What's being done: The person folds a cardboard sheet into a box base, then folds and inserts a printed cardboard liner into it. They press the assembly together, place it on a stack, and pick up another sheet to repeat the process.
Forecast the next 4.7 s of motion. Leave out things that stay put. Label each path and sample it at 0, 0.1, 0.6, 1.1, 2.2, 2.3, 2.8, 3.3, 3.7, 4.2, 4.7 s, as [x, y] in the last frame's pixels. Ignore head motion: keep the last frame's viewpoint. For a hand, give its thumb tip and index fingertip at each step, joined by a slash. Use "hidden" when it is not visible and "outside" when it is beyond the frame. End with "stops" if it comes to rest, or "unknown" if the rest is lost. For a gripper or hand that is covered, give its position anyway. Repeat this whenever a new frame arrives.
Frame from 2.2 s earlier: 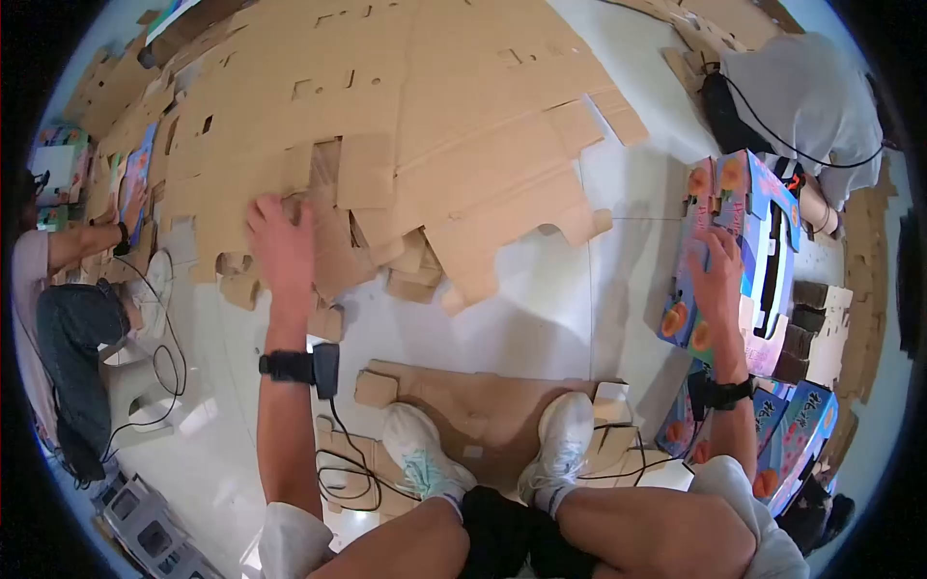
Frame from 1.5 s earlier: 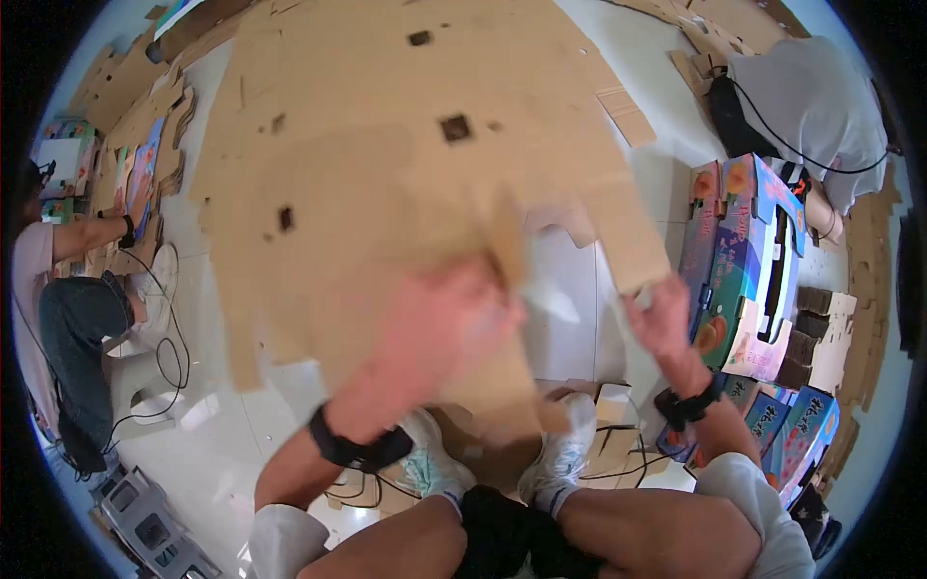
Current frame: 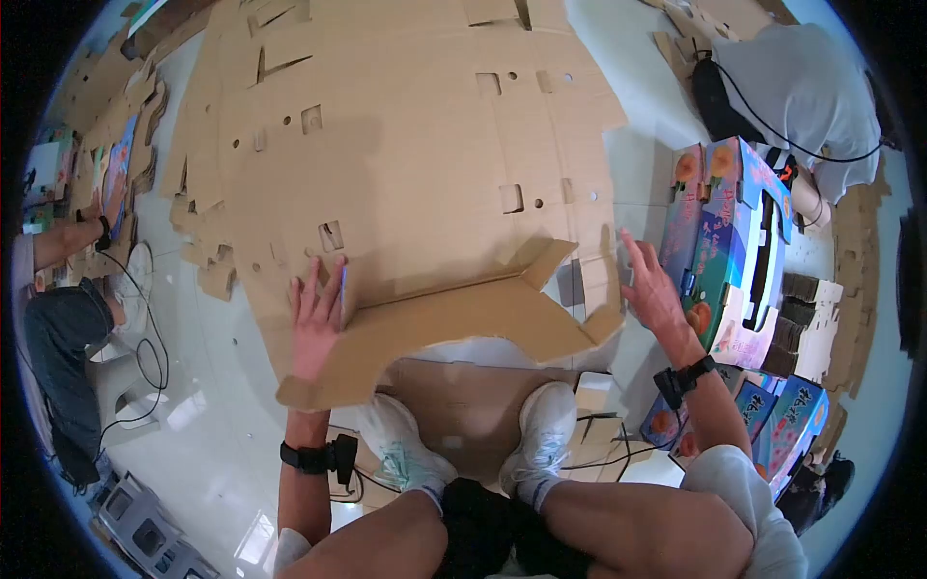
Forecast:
printed cardboard peach box: [398, 159] [396, 157] [409, 162] [425, 191] [424, 197] [427, 191] [470, 192] [484, 195] [481, 197] [482, 187] [479, 187]
left hand: [370, 322]/[352, 268] [362, 319]/[343, 266] [370, 330]/[356, 280] [395, 342]/[402, 299] [299, 370]/[285, 330] [306, 368]/[283, 323] [420, 374]/[443, 335] [456, 347]/[483, 328] [494, 343]/[522, 322] [471, 348]/[513, 308] [477, 325]/[503, 288]
right hand: [633, 287]/[623, 233] [631, 287]/[616, 236] [591, 250]/[601, 225] [500, 327]/[525, 316] [529, 293]/[543, 249] [532, 292]/[545, 250] [527, 309]/[538, 265] [532, 313]/[556, 253] [559, 338]/[567, 285] [543, 327]/[573, 282] [572, 287]/[578, 257]

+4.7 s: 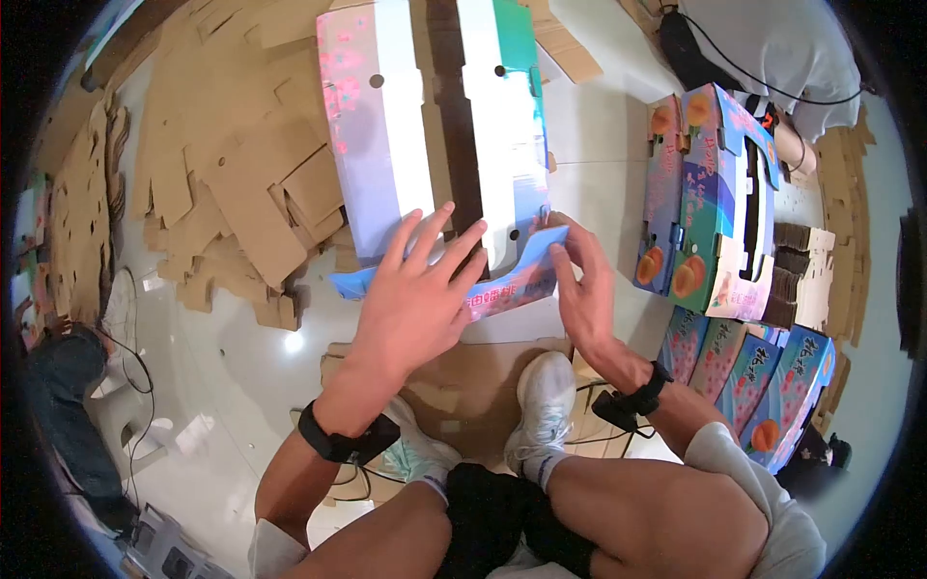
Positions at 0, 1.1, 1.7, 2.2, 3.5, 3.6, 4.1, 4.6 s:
printed cardboard peach box: [442, 156] [434, 157] [456, 186] [458, 187] [439, 236] [437, 232] [440, 244] [430, 269]
left hand: [456, 302]/[478, 259] [445, 290]/[466, 257] [362, 305]/[330, 260] [332, 252]/[338, 221] [381, 344]/[358, 311] [360, 339]/[338, 311] [362, 142]/[347, 111] [354, 179]/[332, 187]
right hand: [553, 250]/[556, 218] [512, 217]/[507, 193] [508, 271]/[500, 259] [510, 271]/[501, 257] [543, 279]/[537, 231] [535, 227]/[545, 179] [442, 115]/[432, 84] [412, 135]/[428, 136]

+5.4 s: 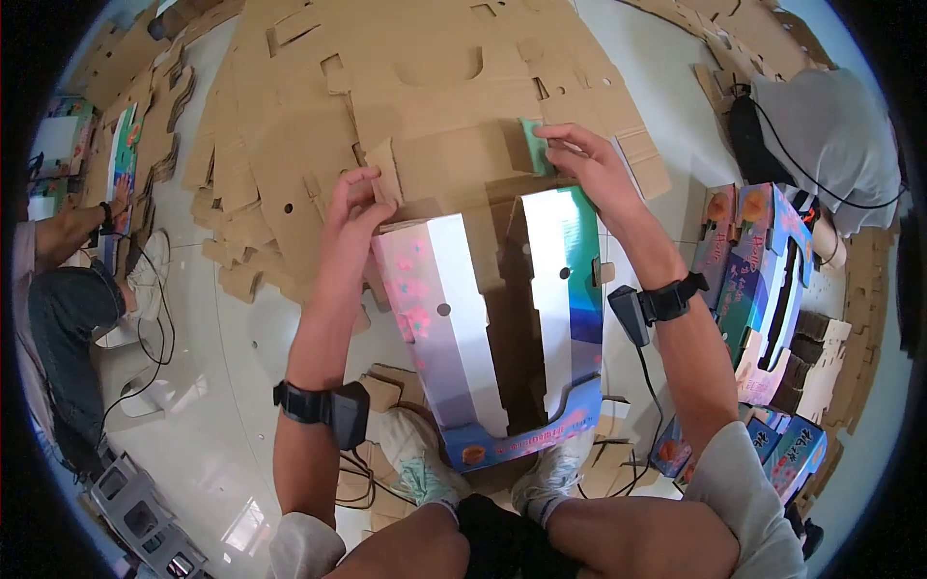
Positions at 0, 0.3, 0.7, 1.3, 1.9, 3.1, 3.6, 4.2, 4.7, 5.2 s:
printed cardboard peach box: [500, 318] [502, 321] [506, 332] [508, 332] [509, 335] [503, 324] [481, 319] [478, 333] [666, 302] [789, 296]
left hand: [382, 199]/[375, 170] [376, 198]/[368, 169] [389, 233]/[398, 230] [394, 304]/[387, 321] [399, 306]/[396, 310] [476, 327]/[501, 266] [469, 335]/[472, 264] [386, 348]/[376, 323] [421, 325]/[414, 293] [447, 345]/[442, 338]
right hand: [548, 152]/[538, 138] [564, 162]/[553, 142] [599, 188]/[577, 184] [610, 243]/[612, 262] [603, 248]/[591, 263] [535, 308]/[553, 240] [524, 304]/[521, 242] [476, 410]/[482, 360] [639, 314]/[706, 218] [786, 265]/[824, 249]

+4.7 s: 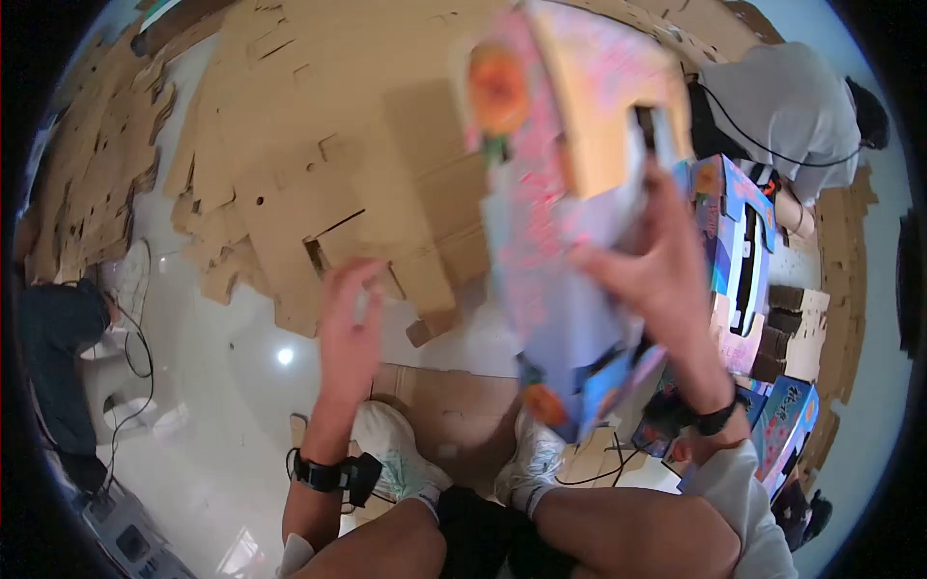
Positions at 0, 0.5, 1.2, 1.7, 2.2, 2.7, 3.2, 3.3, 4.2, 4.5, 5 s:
printed cardboard peach box: [587, 217] [751, 254] [760, 260] stops
printed cardboard peach box: [377, 94] [377, 94] [382, 94] [374, 145] [382, 167] [382, 166] [378, 170] [381, 172] [375, 189] [387, 189] [517, 190]
left hand: [382, 296]/[375, 265] [412, 326]/[408, 320] [363, 344]/[367, 322] [338, 411]/[363, 372] [353, 334]/[334, 289] [359, 327]/[341, 283] [364, 329]/[342, 287] [367, 333]/[346, 288] [376, 343]/[365, 299] [381, 344]/[371, 305] [340, 330]/[327, 307]
right hand: [574, 247]/[632, 162] [743, 225]/[782, 207] [700, 209]/[711, 187] [506, 259]/[495, 193] [502, 309]/[471, 258] [603, 260]/[577, 221] [566, 214]/[563, 186] [568, 229]/[563, 218] [472, 279]/[473, 186] [471, 278]/[483, 234] [624, 324]/[622, 302]

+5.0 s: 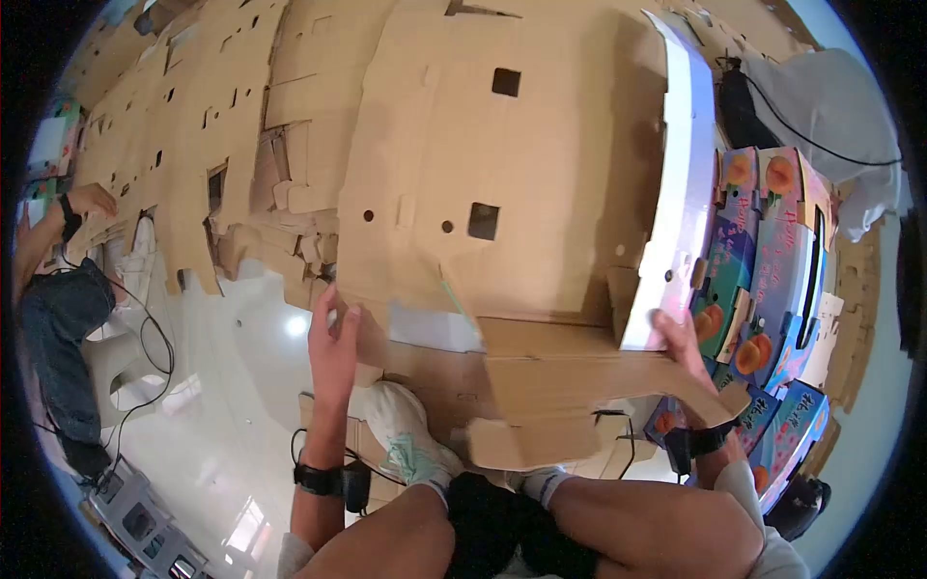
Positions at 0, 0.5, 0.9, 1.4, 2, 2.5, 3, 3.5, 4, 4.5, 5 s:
printed cardboard peach box: [550, 166] [548, 145] [516, 182] [540, 184] [582, 211] [577, 202] [567, 195] [573, 189] [605, 207] [593, 206] [609, 231]
left hand: [352, 310]/[339, 285] [325, 337]/[231, 260] [438, 402]/[447, 386] [522, 395]/[510, 371] [501, 374]/[536, 358] [511, 348]/[479, 310] [489, 332]/[482, 296] [496, 321]/[460, 266] [505, 311]/[498, 258] [493, 254]/[481, 226] [574, 348]/[534, 248]
right hand: [652, 317]/[649, 291] [674, 294]/[674, 258] [609, 320]/[610, 274] [600, 350]/[611, 296] [615, 339]/[621, 303] [643, 314]/[633, 303] [631, 292]/[632, 256] [658, 296]/[650, 280] [650, 314]/[650, 292] [632, 290]/[631, 268] [659, 281]/[629, 281]

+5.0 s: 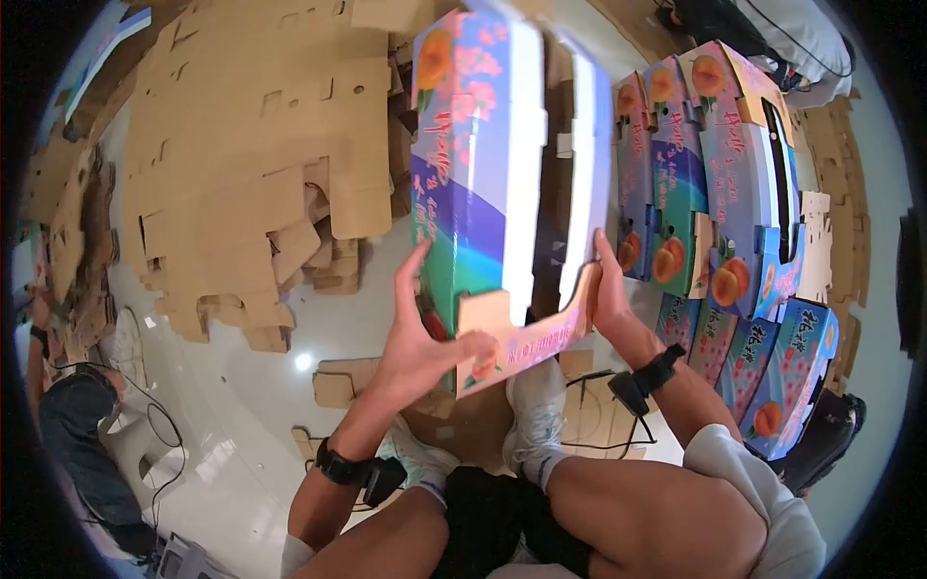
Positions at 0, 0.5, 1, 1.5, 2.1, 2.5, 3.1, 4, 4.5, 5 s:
printed cardboard peach box: [514, 195] [425, 223] [412, 261] [398, 268] [395, 294] [417, 290] [403, 282] [398, 290] [387, 280] [378, 285]
left hand: [489, 334]/[423, 242] [378, 371]/[315, 286] [336, 385]/[304, 338] [334, 170]/[309, 135] [329, 185]/[317, 188] [296, 173]/[280, 164] [284, 157]/[291, 151] [273, 199]/[276, 188] [243, 230]/[251, 213] [234, 233]/[246, 210]
right hand: [597, 230]/[569, 238] [534, 243]/[524, 237] [497, 312]/[507, 291] [399, 162]/[413, 113] [406, 160]/[422, 164] [502, 96]/[497, 98] [443, 118]/[442, 111] [492, 197]/[472, 185] [454, 193]/[447, 164] [456, 158]/[459, 168]

